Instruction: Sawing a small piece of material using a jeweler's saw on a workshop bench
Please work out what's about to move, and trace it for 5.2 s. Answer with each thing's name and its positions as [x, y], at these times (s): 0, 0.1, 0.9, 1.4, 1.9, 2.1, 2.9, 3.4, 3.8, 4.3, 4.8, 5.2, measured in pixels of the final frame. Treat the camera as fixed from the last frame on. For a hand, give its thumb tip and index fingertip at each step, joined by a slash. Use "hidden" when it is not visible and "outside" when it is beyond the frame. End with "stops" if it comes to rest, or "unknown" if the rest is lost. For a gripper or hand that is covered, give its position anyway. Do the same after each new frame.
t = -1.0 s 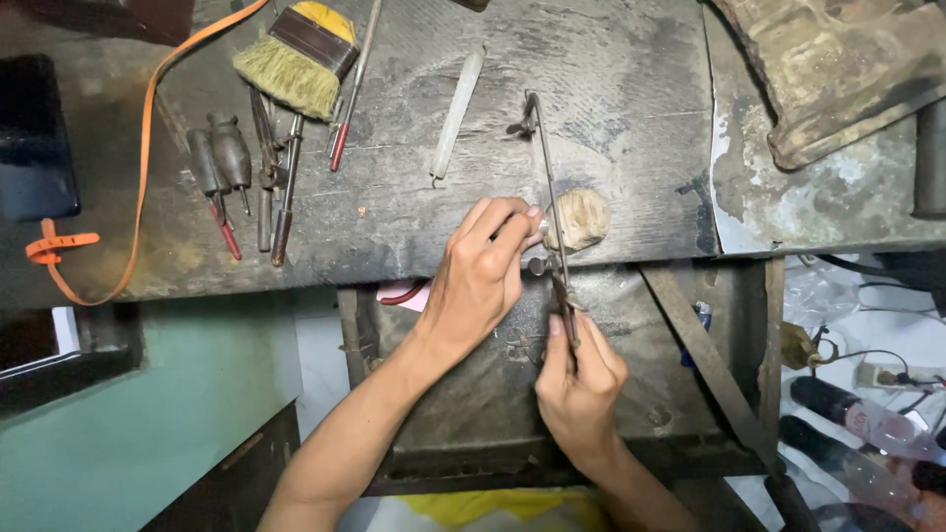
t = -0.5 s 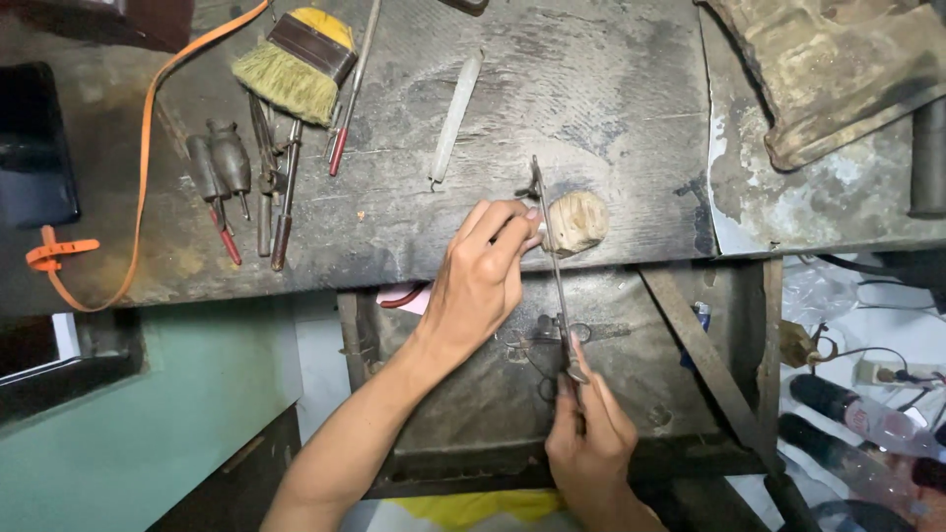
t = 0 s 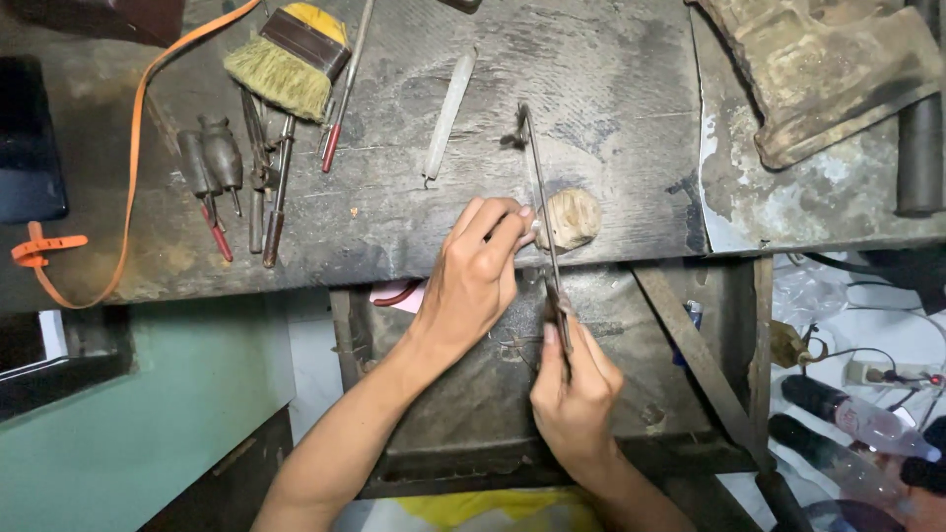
metal jeweler's saw: [548, 232] [546, 242] [553, 281] [557, 272] [551, 251] [558, 249] [586, 284] [566, 231] [567, 228] [586, 283] [569, 231] [572, 233]
right hand: [551, 339]/[550, 322] [550, 343]/[554, 317] [550, 366]/[557, 337] [555, 366]/[559, 343] [553, 341]/[559, 317] [557, 340]/[557, 322] [587, 375]/[587, 342] [575, 342]/[576, 311] [573, 339]/[574, 306] [582, 370]/[585, 337] [577, 340]/[576, 308] [574, 339]/[576, 307]

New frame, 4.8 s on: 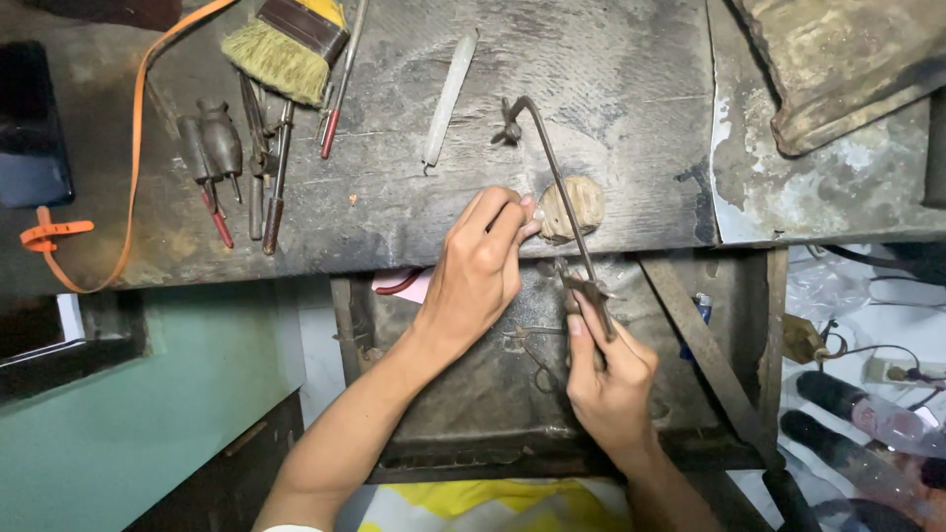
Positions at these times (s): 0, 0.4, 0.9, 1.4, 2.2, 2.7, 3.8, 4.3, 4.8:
metal jeweler's saw: [572, 220] [575, 222] [594, 273] [579, 227] [592, 278] [585, 254] [639, 265] [639, 264] [652, 259]
left hand: [524, 216]/[521, 229] [525, 217]/[520, 234] [523, 217]/[521, 232] [517, 219]/[517, 236] [520, 218]/[517, 237] [523, 220]/[518, 237] [520, 217]/[518, 213] [521, 215]/[527, 188] [529, 221]/[516, 212]
right hand: [578, 332]/[578, 299] [575, 331]/[578, 298] [586, 361]/[589, 327] [577, 333]/[578, 300] [582, 359]/[584, 324] [578, 345]/[582, 312] [611, 347]/[626, 317] stops

